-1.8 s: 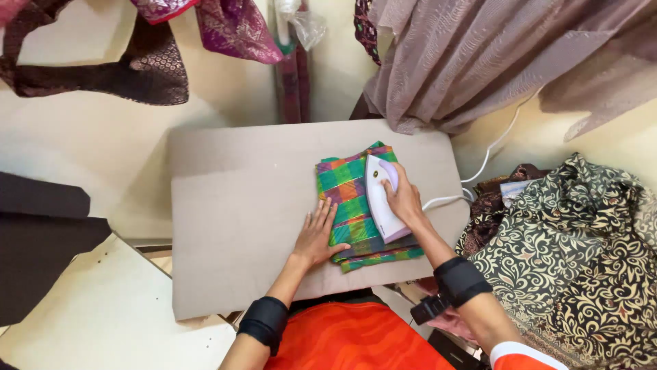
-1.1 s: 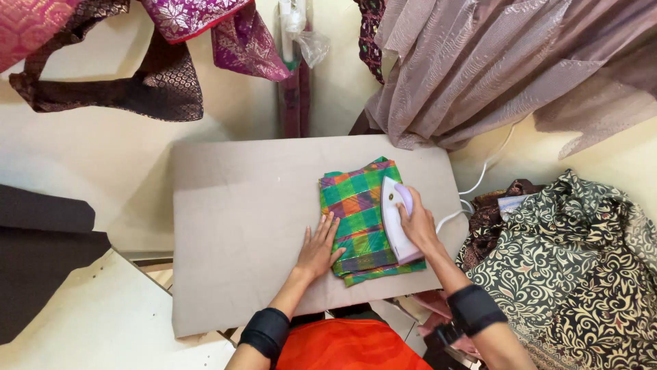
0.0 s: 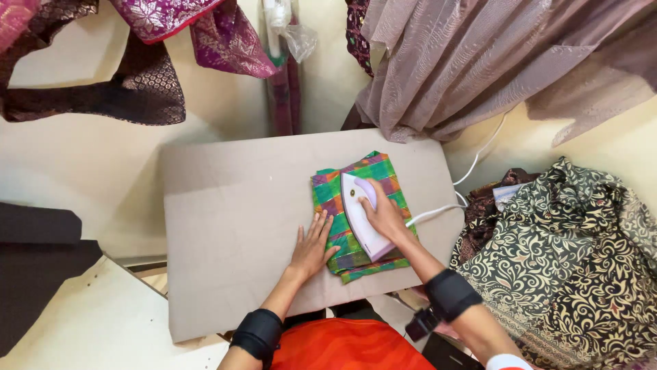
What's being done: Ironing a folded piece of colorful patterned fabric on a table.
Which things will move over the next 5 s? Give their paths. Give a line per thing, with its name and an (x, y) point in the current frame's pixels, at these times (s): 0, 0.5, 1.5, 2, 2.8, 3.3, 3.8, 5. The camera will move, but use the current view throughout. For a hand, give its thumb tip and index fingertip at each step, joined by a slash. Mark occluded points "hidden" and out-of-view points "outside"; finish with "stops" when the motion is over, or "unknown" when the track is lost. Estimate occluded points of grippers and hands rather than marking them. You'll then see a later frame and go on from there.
white and lilac electric iron: (364, 215) (371, 241) (356, 240) (341, 219) (335, 237) (353, 205) (369, 240) (384, 193)
left hand: (339, 248)/(329, 216) (336, 252)/(324, 216) (329, 252)/(319, 218) (321, 249)/(314, 220) (314, 248)/(308, 221) (309, 245)/(308, 221) (335, 236)/(328, 209) (336, 222)/(336, 201)
right hand: (360, 199)/(368, 178) (369, 228)/(378, 206) (352, 227)/(359, 201) (337, 207)/(341, 181) (332, 230)/(333, 201) (348, 192)/(351, 166) (365, 227)/(370, 200) (379, 177)/(385, 154)

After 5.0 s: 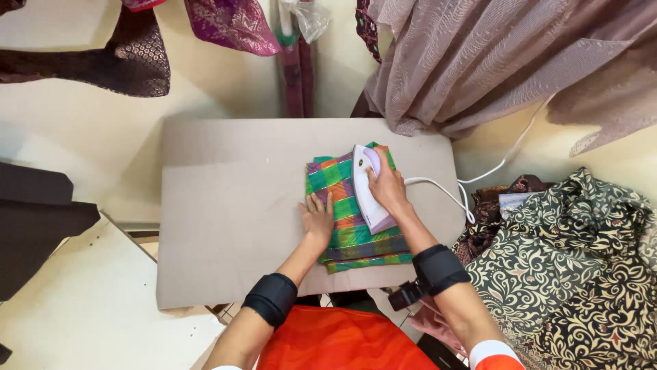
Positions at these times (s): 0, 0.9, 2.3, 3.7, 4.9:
white and lilac electric iron: (373, 187) (388, 176) (397, 221) (385, 209) (363, 239)
left hand: (326, 213)/(328, 192) (338, 237)/(323, 190) (336, 238)/(321, 190) (337, 241)/(323, 193) (325, 239)/(313, 193)
right hand: (368, 171)/(377, 147) (382, 161)/(389, 137) (392, 210)/(398, 185) (378, 194)/(388, 169) (360, 226)/(370, 200)

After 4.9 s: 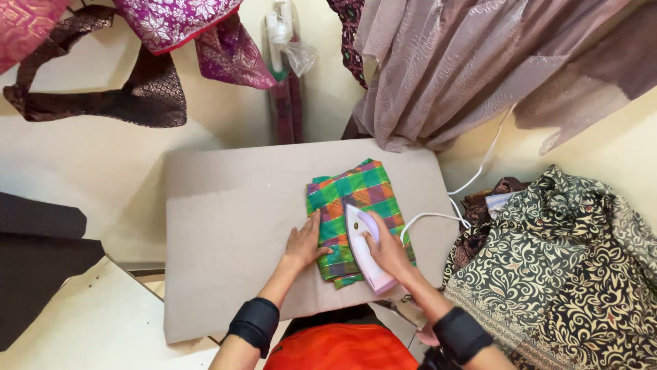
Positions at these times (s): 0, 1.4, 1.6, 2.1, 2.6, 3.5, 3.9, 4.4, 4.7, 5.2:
white and lilac electric iron: (369, 248) (344, 203) (347, 223) (339, 209) (346, 246) (356, 244) (367, 201) (384, 204) (380, 203) (389, 204)
left hand: (331, 253)/(316, 210) (319, 245)/(314, 217) (315, 244)/(315, 218) (318, 246)/(308, 218) (309, 245)/(310, 223) (324, 241)/(309, 211) (334, 252)/(325, 217) (334, 252)/(325, 216) (333, 252)/(323, 216) (326, 253)/(328, 209)
right hand: (365, 235)/(371, 211) (331, 186)/(337, 165) (337, 209)/(344, 186) (329, 194)/(337, 169) (334, 235)/(341, 207) (349, 234)/(354, 207) (360, 184)/(368, 163) (379, 190)/(386, 168) (373, 191)/(377, 168) (385, 188)/(390, 167)

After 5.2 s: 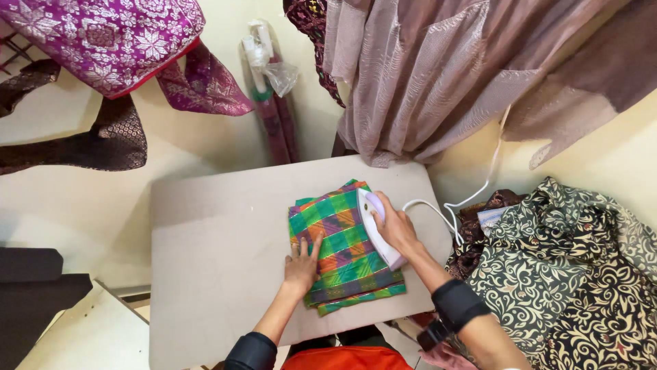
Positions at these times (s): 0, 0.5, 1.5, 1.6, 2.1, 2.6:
white and lilac electric iron: (381, 228) (381, 270) (406, 185) (406, 183) (415, 222) (414, 220)
left hand: (318, 280)/(318, 234) (313, 278)/(320, 233) (307, 264)/(318, 235) (306, 270)/(317, 235) (310, 277)/(316, 235) (313, 268)/(311, 234)
right hand: (373, 214)/(377, 191) (375, 262)/(375, 235) (413, 190)/(431, 181) (413, 190)/(429, 182) (416, 238)/(421, 232) (412, 273)/(417, 259)

